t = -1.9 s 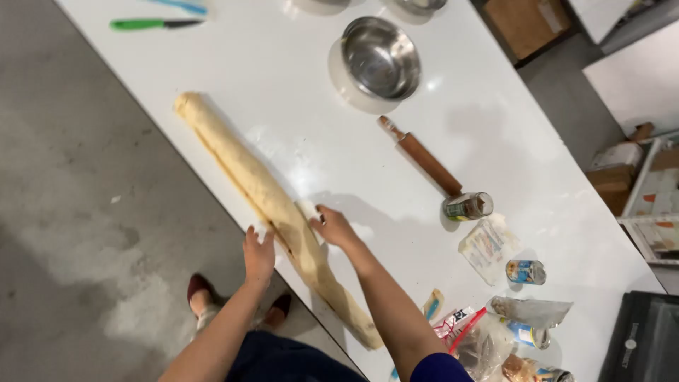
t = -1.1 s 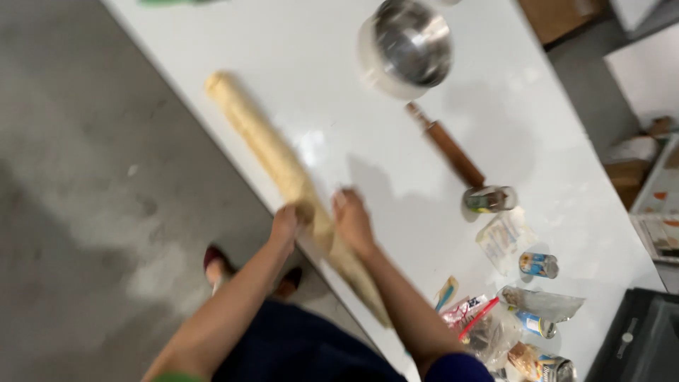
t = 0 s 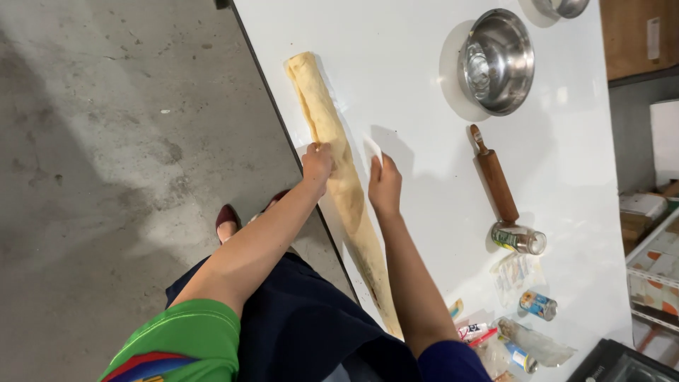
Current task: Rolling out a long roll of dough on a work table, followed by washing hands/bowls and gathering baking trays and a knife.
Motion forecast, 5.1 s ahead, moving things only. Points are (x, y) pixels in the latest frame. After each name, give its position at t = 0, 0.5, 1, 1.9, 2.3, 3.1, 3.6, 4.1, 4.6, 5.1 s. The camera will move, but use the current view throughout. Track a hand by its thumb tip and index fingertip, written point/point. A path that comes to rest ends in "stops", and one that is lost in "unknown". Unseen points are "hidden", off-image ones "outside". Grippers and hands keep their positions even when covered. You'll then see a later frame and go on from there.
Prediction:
long roll of dough: (346, 189) (334, 173) (338, 162) (362, 205) (367, 221) (372, 219) (386, 231) (385, 230) (374, 226) (374, 220)
white plastic dough scraper: (373, 153) (343, 133) (381, 121) hidden hidden (374, 133) stops
left hand: (326, 145)/(321, 146) (309, 144)/(313, 151) (314, 121)/(305, 122) (340, 193)/(371, 185) (367, 247)/(399, 223) (384, 303)/(399, 289) (382, 304)/(405, 295) (389, 315)/(410, 299) (379, 310)/(404, 303) (377, 283)/(403, 277)
right hand: (375, 158)/(373, 153) (356, 139)/(350, 131) (393, 113)/(398, 114) (342, 227)/(381, 211) (361, 271)/(386, 253) (392, 327)/(408, 317) (400, 324)/(421, 316) (392, 328)/(413, 321) (388, 334)/(409, 322) (387, 323)/(404, 314)

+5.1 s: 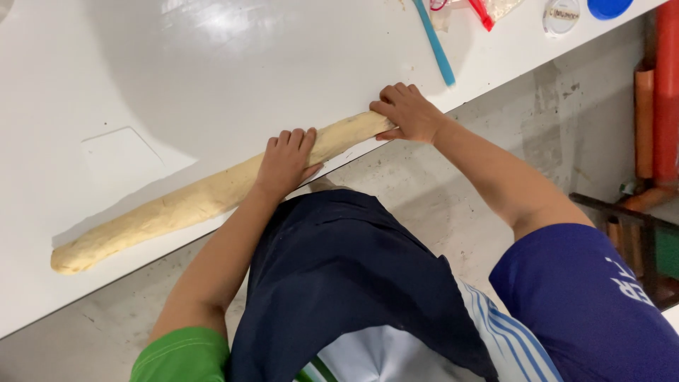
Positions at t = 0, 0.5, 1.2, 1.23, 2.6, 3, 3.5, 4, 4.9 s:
long roll of dough: (228, 188) (224, 192) (217, 195) (214, 194) (184, 212) (169, 218) (189, 210) (198, 205) (213, 198)
left hand: (319, 167)/(312, 129) (317, 165)/(307, 134) (332, 173)/(311, 123) (333, 170)/(314, 123) (70, 243)/(60, 247) (63, 261)/(33, 257) (174, 235)/(147, 205) (185, 238)/(138, 196) (269, 201)/(251, 155)
right hand: (379, 141)/(374, 109) (364, 142)/(358, 117) (366, 158)/(347, 104) (361, 160)/(342, 109) (128, 266)/(95, 230) (126, 275)/(80, 246) (211, 223)/(182, 194) (241, 215)/(207, 175) (287, 192)/(260, 151)

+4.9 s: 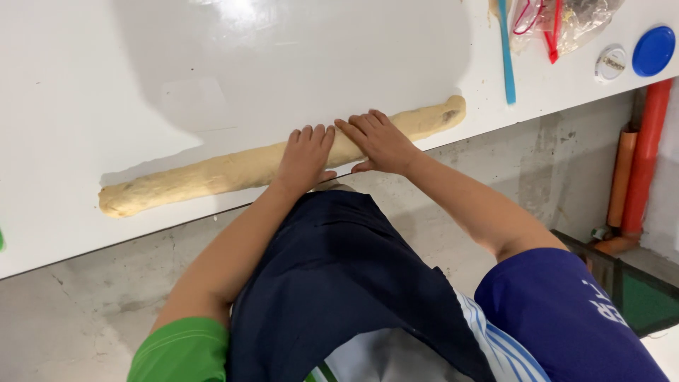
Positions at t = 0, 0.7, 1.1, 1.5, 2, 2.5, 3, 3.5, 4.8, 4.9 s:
left hand: (332, 176)/(329, 128) (335, 166)/(334, 122) (275, 181)/(266, 144) (263, 189)/(240, 144) (250, 197)/(228, 152) (220, 195)/(198, 164) (204, 197)/(183, 165) (197, 208)/(154, 166) (147, 158)/(120, 139) (196, 153)/(179, 126)
right hand: (353, 170)/(341, 125) (381, 152)/(378, 120) (389, 148)/(391, 115) (399, 145)/(398, 116) (405, 155)/(401, 114) (419, 151)/(417, 109) (425, 142)/(421, 105) (451, 140)/(461, 92) (387, 96)/(399, 81) (338, 108)/(347, 91)

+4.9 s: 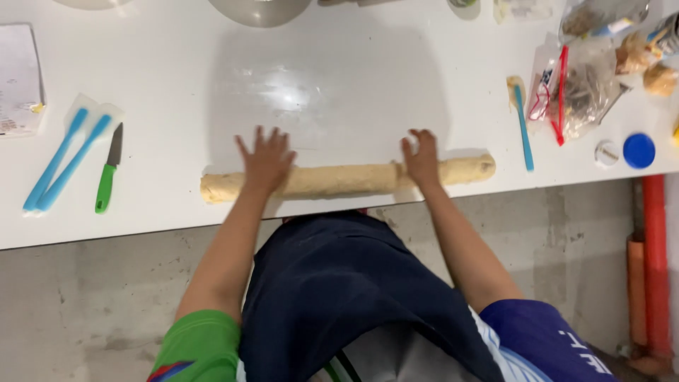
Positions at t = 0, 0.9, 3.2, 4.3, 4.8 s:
left hand: (293, 152)/(284, 133) (163, 198)/(133, 200) unknown
right hand: (404, 140)/(411, 131) (347, 136)/(344, 125) outside outside outside

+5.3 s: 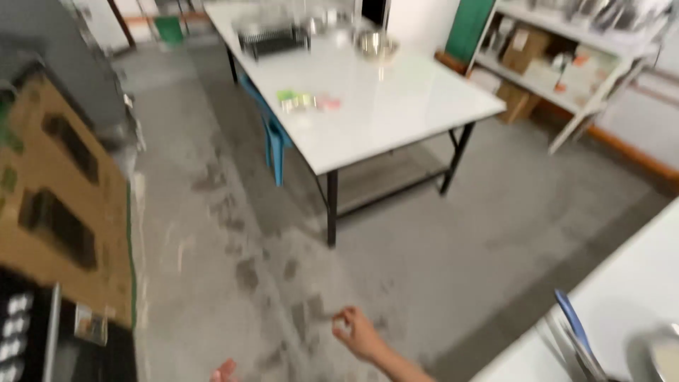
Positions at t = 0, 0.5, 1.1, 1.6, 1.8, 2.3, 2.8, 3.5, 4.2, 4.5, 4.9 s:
left hand: (222, 349)/(233, 342) (257, 204)/(266, 205) (153, 184)/(148, 185) (165, 76)/(164, 74) (138, 59)/(139, 61) (117, 69)/(115, 69) (142, 15)/(142, 17) outside outside outside outside
right hand: (333, 320)/(334, 310) (356, 215)/(365, 218) (240, 138)/(242, 138) (250, 96)/(252, 98) (232, 62)/(235, 66) (172, 27)/(176, 32) (203, 15)/(208, 22) outside outside outside outside

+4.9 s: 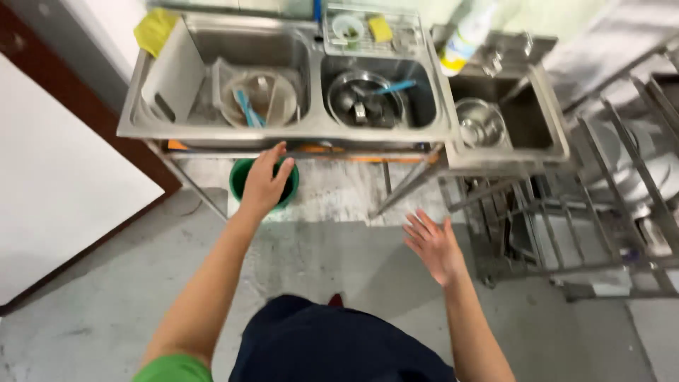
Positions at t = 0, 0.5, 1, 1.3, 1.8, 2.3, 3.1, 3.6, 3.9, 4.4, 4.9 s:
left hand: (286, 157)/(280, 140) outside outside outside outside (242, 42)/(253, 40) (262, 60)/(268, 62) (253, 36)/(261, 36) (236, 19)/(248, 17) (266, 20)/(270, 26) (271, 31)/(279, 32)
right hand: (445, 213)/(414, 206) outside outside outside/(250, 2) (243, 9)/(242, 23) (240, 23)/(239, 23) (265, 36)/(261, 40) (230, 22)/(244, 21) (236, 18)/(244, 19) (249, 15)/(236, 16) (219, 22)/(216, 9)

